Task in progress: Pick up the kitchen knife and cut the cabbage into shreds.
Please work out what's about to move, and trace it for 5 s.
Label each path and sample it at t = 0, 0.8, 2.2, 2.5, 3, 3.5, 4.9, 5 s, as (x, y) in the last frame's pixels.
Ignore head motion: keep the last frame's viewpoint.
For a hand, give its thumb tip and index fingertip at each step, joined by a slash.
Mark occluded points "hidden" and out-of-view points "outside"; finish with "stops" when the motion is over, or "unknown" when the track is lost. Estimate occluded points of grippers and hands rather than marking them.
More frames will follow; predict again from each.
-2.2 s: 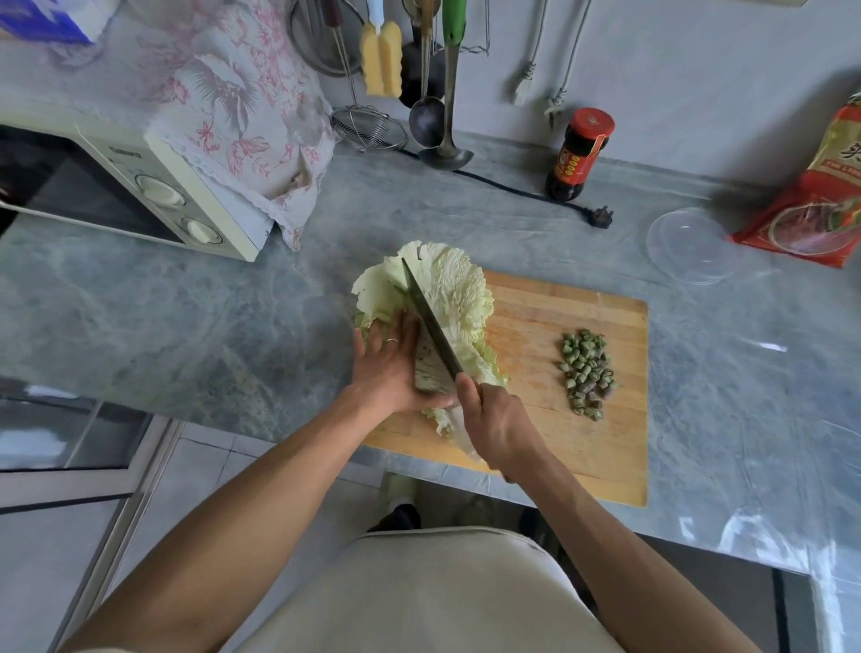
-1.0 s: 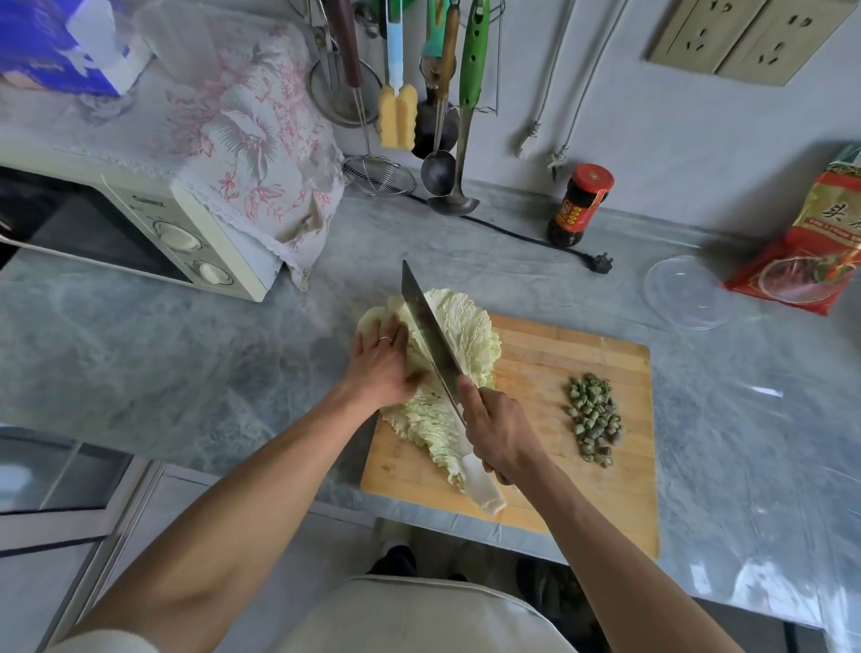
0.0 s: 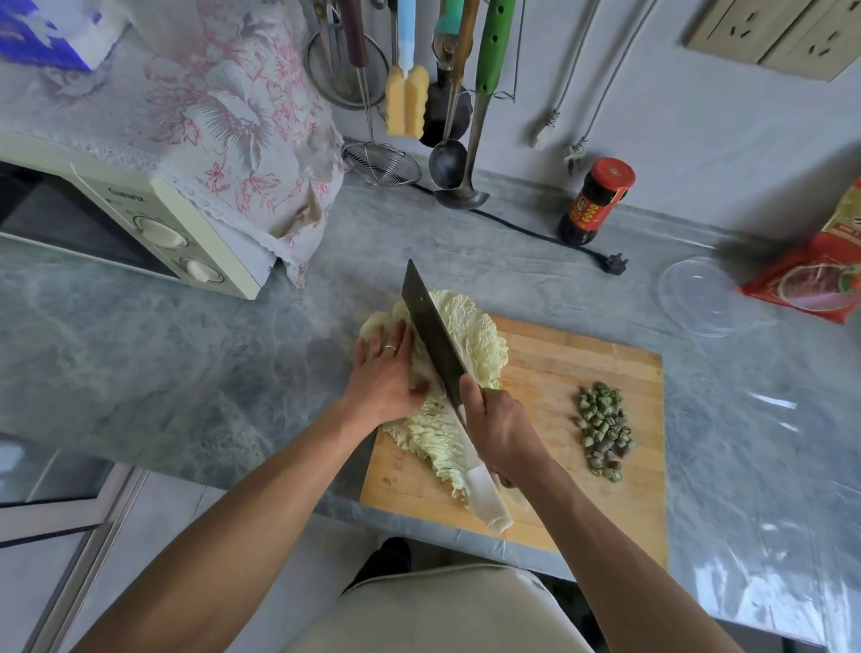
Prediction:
kitchen knife: (437, 339) (426, 326) (487, 342) (515, 394) (538, 434) (480, 373) (437, 237) (439, 237)
napa cabbage leaf half: (475, 353) (475, 353) (475, 353) (475, 353) (475, 353) (475, 353) (479, 410) (479, 409)
napa cabbage leaf half: (428, 423) (428, 423) (421, 399) (436, 424) (452, 463) (452, 463) (427, 426) (427, 427)
left hand: (429, 381)/(406, 319) (427, 379)/(406, 320) (442, 464)/(469, 432) (481, 529)/(484, 495) (481, 550)/(492, 511) (435, 390)/(434, 355) (424, 328)/(428, 327) (423, 326)/(427, 327)
right hand: (461, 373)/(478, 425) (450, 363)/(471, 416) (519, 384)/(520, 438) (554, 433)/(553, 490) (579, 472)/(576, 527) (516, 416)/(516, 466) (430, 306)/(455, 320) (429, 311)/(452, 320)

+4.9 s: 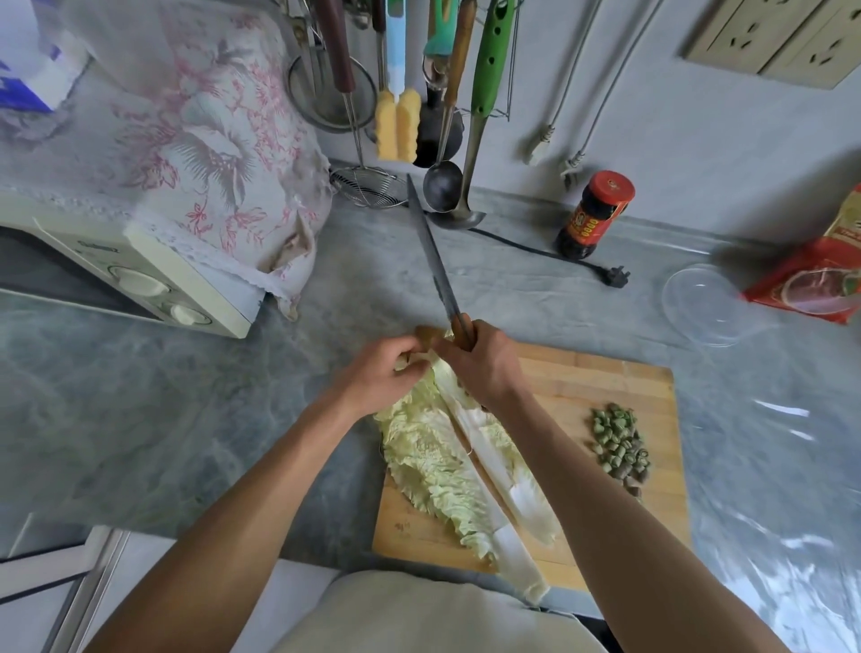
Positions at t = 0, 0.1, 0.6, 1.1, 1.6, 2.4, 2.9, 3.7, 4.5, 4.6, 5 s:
kitchen knife: (437, 267) (440, 266) (430, 271) (450, 274) (556, 335) (609, 405) (574, 426) (623, 429) (588, 412) (588, 408) (569, 403)
napa cabbage leaf half: (490, 442) (490, 440) (489, 437) (487, 432) (489, 416) (484, 410) (484, 410) (500, 428) (429, 406) stops
napa cabbage leaf half: (437, 464) (437, 465) (435, 464) (436, 464) (436, 464) (436, 464) (412, 442) (473, 523) stops
left hand: (429, 361)/(432, 360) (427, 360)/(432, 360) (422, 353)/(417, 366) (395, 344)/(396, 329) (494, 425)/(511, 405) (499, 474)/(501, 463) (469, 528)/(484, 479) (568, 514)/(552, 477) (499, 468)/(492, 428) (503, 449)/(496, 417) (487, 402)/(478, 370)
right hand: (434, 339)/(462, 352) (433, 344)/(457, 351) (454, 349)/(458, 352) (463, 352)/(491, 369) (556, 426)/(580, 452) (600, 499)/(616, 527) (586, 523)/(607, 547) (635, 525)/(652, 549) (597, 505)/(615, 527) (596, 499)/(614, 523) (584, 482)/(593, 508)

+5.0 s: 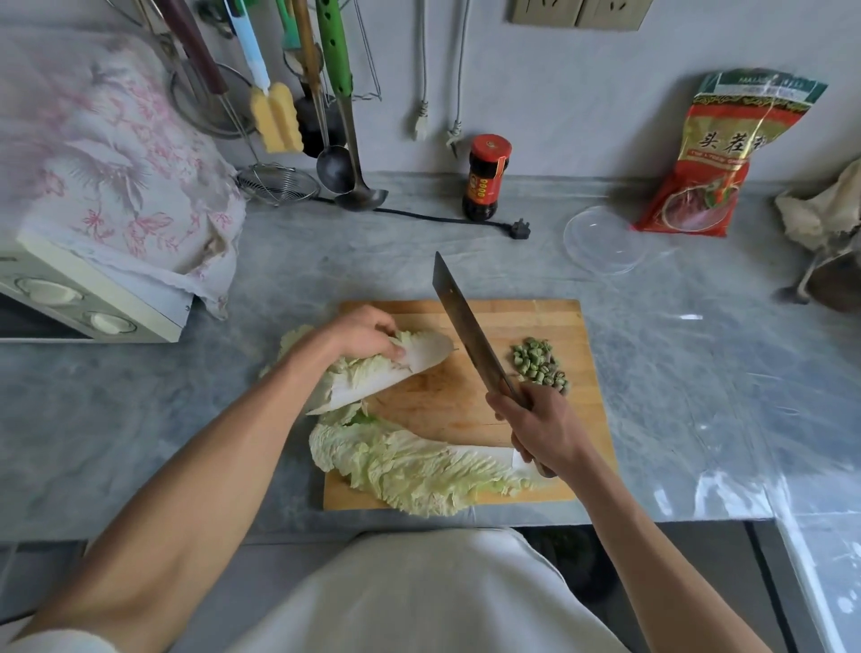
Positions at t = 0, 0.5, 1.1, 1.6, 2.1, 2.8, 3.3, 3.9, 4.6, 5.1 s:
napa cabbage leaf half: (355, 370) (330, 365) (314, 361) (327, 368) (326, 369) (328, 376) (331, 370) (337, 379) stops
left hand: (407, 351)/(399, 328) (392, 349)/(398, 328) (388, 359)/(404, 329) (406, 371)/(422, 347) (407, 375)/(426, 347) (414, 370)/(439, 341) (404, 378)/(437, 351) (414, 383)/(439, 349) (407, 391)/(439, 354) (413, 391)/(438, 359)
right hand: (492, 396)/(507, 419) (487, 375)/(499, 407) (492, 367)/(498, 402) (498, 367)/(504, 404) (492, 364)/(502, 401) (494, 357)/(506, 397) (486, 368)/(513, 407) (480, 372)/(508, 404) (491, 371)/(510, 409) (482, 377)/(499, 408)

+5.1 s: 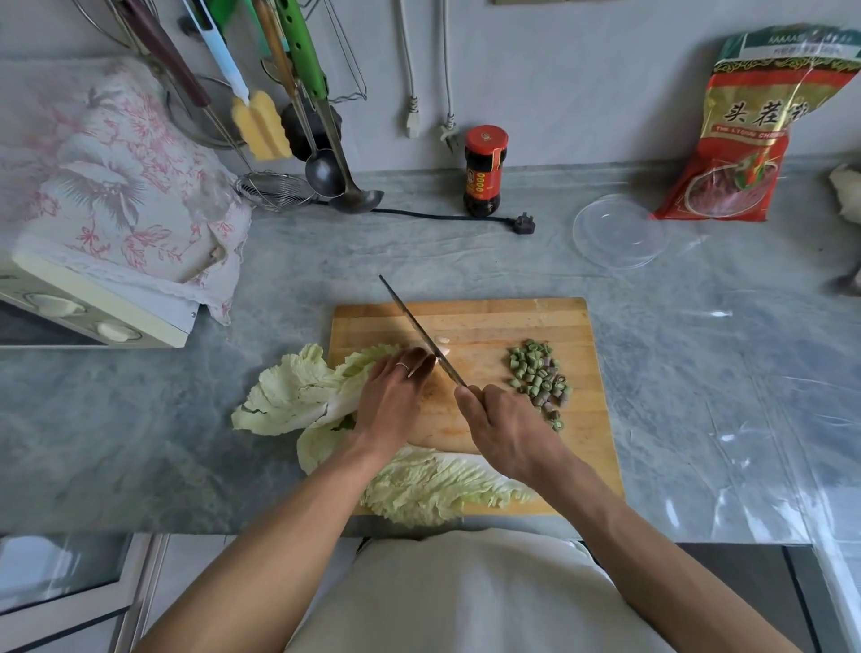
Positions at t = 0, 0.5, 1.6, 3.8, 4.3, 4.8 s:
kitchen knife: (430, 342) (429, 341) (417, 344) (414, 338) (406, 344) (412, 339)
napa cabbage leaf half: (326, 386) (318, 382) (316, 384) (307, 387) stops
left hand: (405, 396)/(430, 364) (388, 404)/(429, 365) (404, 397)/(429, 366) (404, 385)/(425, 365) unknown
right hand: (460, 386)/(476, 419) (451, 390)/(458, 425) (429, 396)/(441, 431) (434, 383)/(446, 419) (429, 396)/(437, 426) (429, 390)/(439, 425)

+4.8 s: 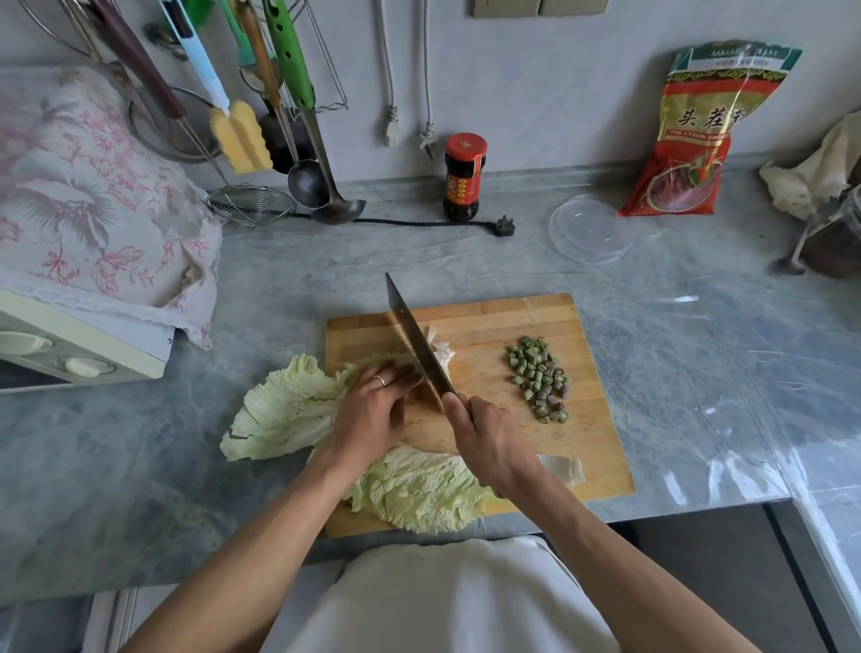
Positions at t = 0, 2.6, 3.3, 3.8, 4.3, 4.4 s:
kitchen knife: (421, 345) (403, 358) (407, 348) (432, 348) (413, 355) (412, 355)
right hand: (445, 394)/(455, 429) (427, 409)/(444, 445) (432, 386)/(445, 427) (457, 393)/(470, 435) (438, 400)/(457, 442) (438, 399)/(459, 442)

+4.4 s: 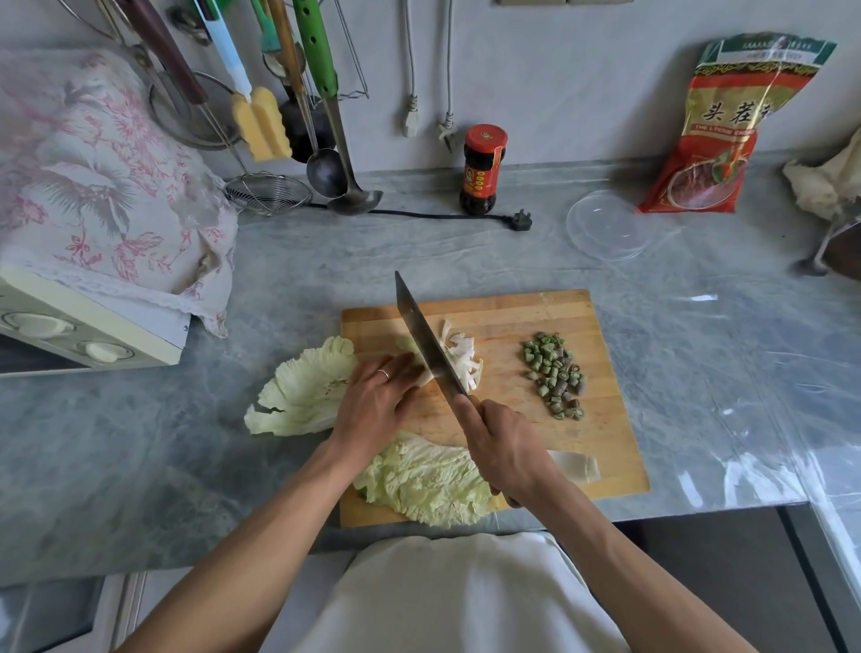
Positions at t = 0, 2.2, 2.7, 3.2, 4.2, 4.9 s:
kitchen knife: (430, 347) (426, 348) (422, 365) (409, 355) (409, 365) (401, 356)
left hand: (413, 387)/(420, 365) (412, 391)/(416, 370) (402, 397)/(410, 376) (407, 397)/(423, 374) (403, 394)/(409, 382) (409, 396)/(417, 386)
right hand: (456, 392)/(475, 436) (449, 384)/(465, 429) (455, 412)/(473, 453) (435, 403)/(450, 440) (438, 417)/(455, 458) (464, 404)/(451, 406)

